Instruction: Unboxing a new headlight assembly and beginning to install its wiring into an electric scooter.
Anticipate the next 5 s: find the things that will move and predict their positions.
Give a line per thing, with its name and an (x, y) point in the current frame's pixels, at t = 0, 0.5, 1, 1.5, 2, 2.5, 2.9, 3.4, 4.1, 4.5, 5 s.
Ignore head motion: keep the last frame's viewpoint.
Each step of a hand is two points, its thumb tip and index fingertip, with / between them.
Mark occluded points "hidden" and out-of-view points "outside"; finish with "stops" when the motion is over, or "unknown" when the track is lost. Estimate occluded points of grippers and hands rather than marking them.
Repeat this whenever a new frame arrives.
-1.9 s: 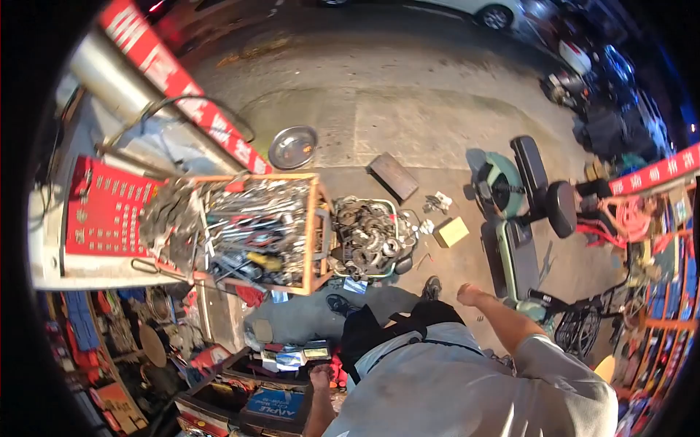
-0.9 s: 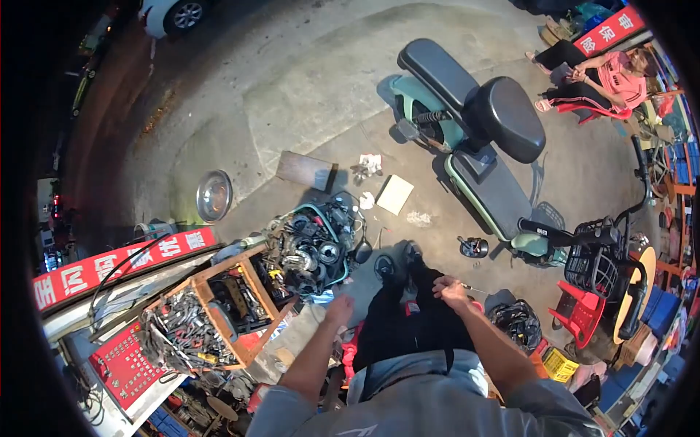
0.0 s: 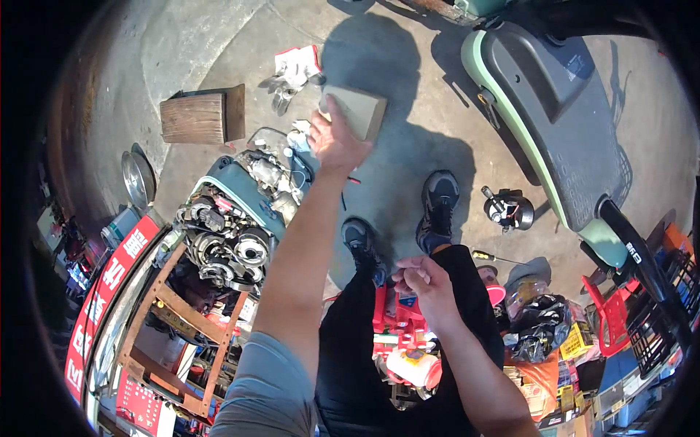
small brown cardboard box: (353, 115) (376, 344) outside outside hidden outside outside outside hidden hidden hidden
left hand: (364, 140)/(325, 97) (350, 390)/(321, 302) outside outside outside outside outside outside outside outside outside
right hand: (406, 271)/(399, 266) (408, 367)/(414, 299) outside unknown

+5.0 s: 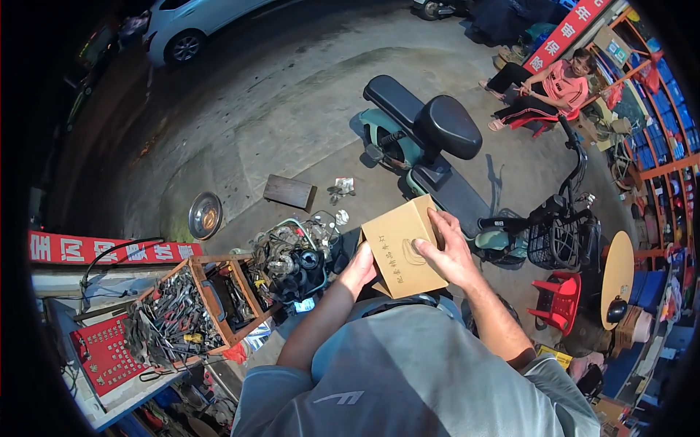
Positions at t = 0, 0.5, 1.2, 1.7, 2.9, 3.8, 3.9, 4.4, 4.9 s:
small brown cardboard box: (405, 248) (465, 240) (564, 246) (537, 299) (536, 423) (542, 394) stops
black headlight assembly with wires: hidden (403, 247) (445, 224) (480, 226) (510, 285) (508, 242) (505, 237) stops
white translucent wrapping bag: (396, 246) (401, 247) (444, 224) (478, 229) (508, 288) (509, 245) (517, 242) stops
left hand: (379, 231)/(396, 230) (395, 223)/(420, 226) (451, 224)/(449, 208) (483, 206)/(483, 206) (524, 266)/(514, 270) (510, 214)/(513, 233) (506, 211)/(511, 230) (503, 203)/(511, 226) (508, 205)/(516, 232)
right hand: (420, 246)/(435, 212) (466, 250)/(486, 222) (507, 241)/(516, 237) (501, 306)/(500, 317) outside/(509, 426) (528, 282)/(532, 275) (530, 273)/(544, 266) (544, 255)/(544, 257) (546, 251)/(546, 253)

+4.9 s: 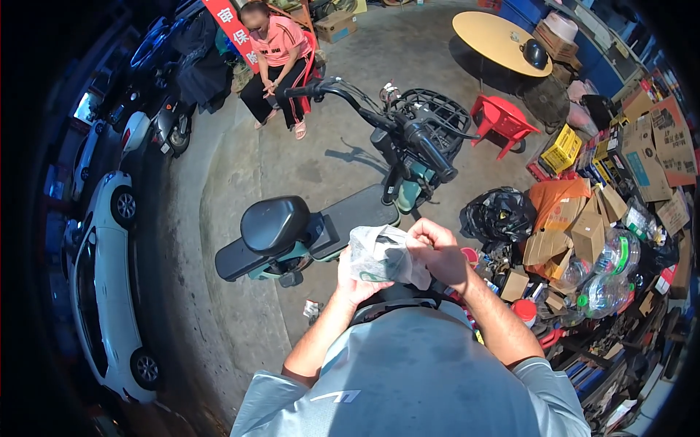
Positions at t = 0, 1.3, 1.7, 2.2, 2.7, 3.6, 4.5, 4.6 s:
black headlight assembly with wires: (381, 257) (401, 285) hidden hidden hidden (407, 286) (416, 268) (416, 268)
white translucent wrapping bag: (387, 257) (409, 274) (401, 267) (399, 267) (397, 272) (408, 274) (410, 266) (411, 266)
left hand: (351, 242)/(384, 240) (408, 286)/(407, 266) (404, 297)/(401, 287) (402, 296)/(399, 283) (400, 317)/(400, 306) (381, 250)/(410, 257) (386, 239)/(410, 240) (387, 240)/(409, 240)
right hand: (410, 243)/(413, 241) (417, 261)/(412, 259) (421, 278)/(420, 263) (419, 297)/(413, 281) (431, 312)/(432, 309) (462, 276)/(457, 283) (443, 277)/(447, 236) (444, 274)/(450, 234)

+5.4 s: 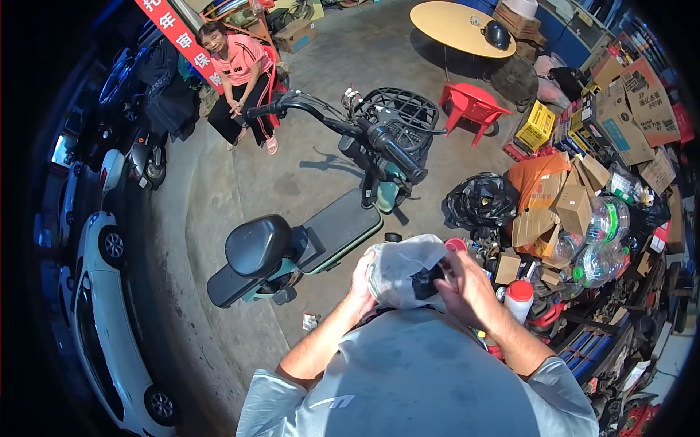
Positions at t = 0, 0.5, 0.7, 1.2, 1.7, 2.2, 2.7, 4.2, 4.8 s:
black headlight assembly with wires: (413, 275) (406, 266) (408, 265) (425, 249) (453, 227) (427, 226) (375, 236) (330, 245) (312, 255)
white translucent wrapping bag: (402, 269) (405, 264) (403, 263) (367, 251) (367, 273) (367, 283) (397, 288) (368, 284) (363, 282)
left hand: (372, 251)/(390, 248) (363, 241)/(379, 238) (357, 239)/(371, 239) (325, 242)/(337, 237) (328, 258)/(339, 248) (329, 251)/(354, 248) (358, 254)/(377, 255) (314, 261)/(348, 248) (298, 275)/(325, 256)
right hand: (443, 283)/(443, 259) (435, 277)/(426, 248) (437, 268)/(430, 244) (455, 250)/(449, 231) (490, 231)/(469, 222) (467, 229)/(444, 222) (401, 240)/(395, 237) (397, 290)/(384, 286) (414, 235)/(413, 240)

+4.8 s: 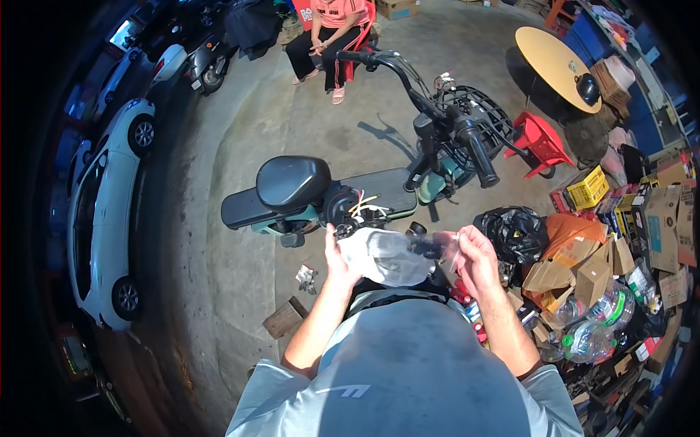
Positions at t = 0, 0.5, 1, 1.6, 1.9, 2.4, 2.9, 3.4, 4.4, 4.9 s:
black headlight assembly with wires: (350, 211) (358, 210) (340, 210) (349, 214) (356, 222) (362, 223) (370, 224) (370, 222) (379, 222) (382, 225)
white translucent wrapping bag: (388, 258) (385, 273) (402, 267) (432, 252) (432, 256) (421, 258) (405, 246) (403, 237) (402, 265) (404, 268)
left hand: (328, 225)/(362, 217) (324, 222)/(358, 207) (304, 224)/(339, 200) (319, 225)/(346, 214) (328, 230)/(353, 222) (336, 231)/(362, 225) (345, 232)/(369, 227) (351, 228)/(373, 224) (361, 226)/(379, 226) (364, 228)/(381, 227)
right hand: (460, 234)/(457, 238) (422, 247)/(413, 253) (417, 256)/(410, 253) (453, 251)/(449, 246) (454, 258)/(451, 252) (436, 250)/(436, 249) (408, 241)/(411, 232) (404, 249)/(405, 241) (407, 238)/(406, 238) (411, 234)/(408, 236)

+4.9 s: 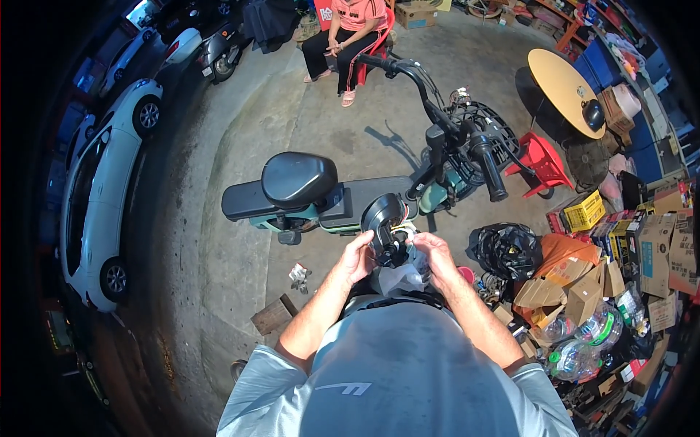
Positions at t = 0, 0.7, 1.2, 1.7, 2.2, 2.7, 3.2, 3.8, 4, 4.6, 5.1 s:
left hand: (370, 231)/(385, 232) (370, 232)/(386, 233) (369, 232)/(387, 233) (370, 232)/(387, 233) (370, 231)/(388, 232) (377, 230)/(392, 230) (381, 227)/(396, 226) (382, 227)/(398, 227) (383, 227)/(399, 228) (381, 226)/(399, 229) (373, 225)/(394, 229)

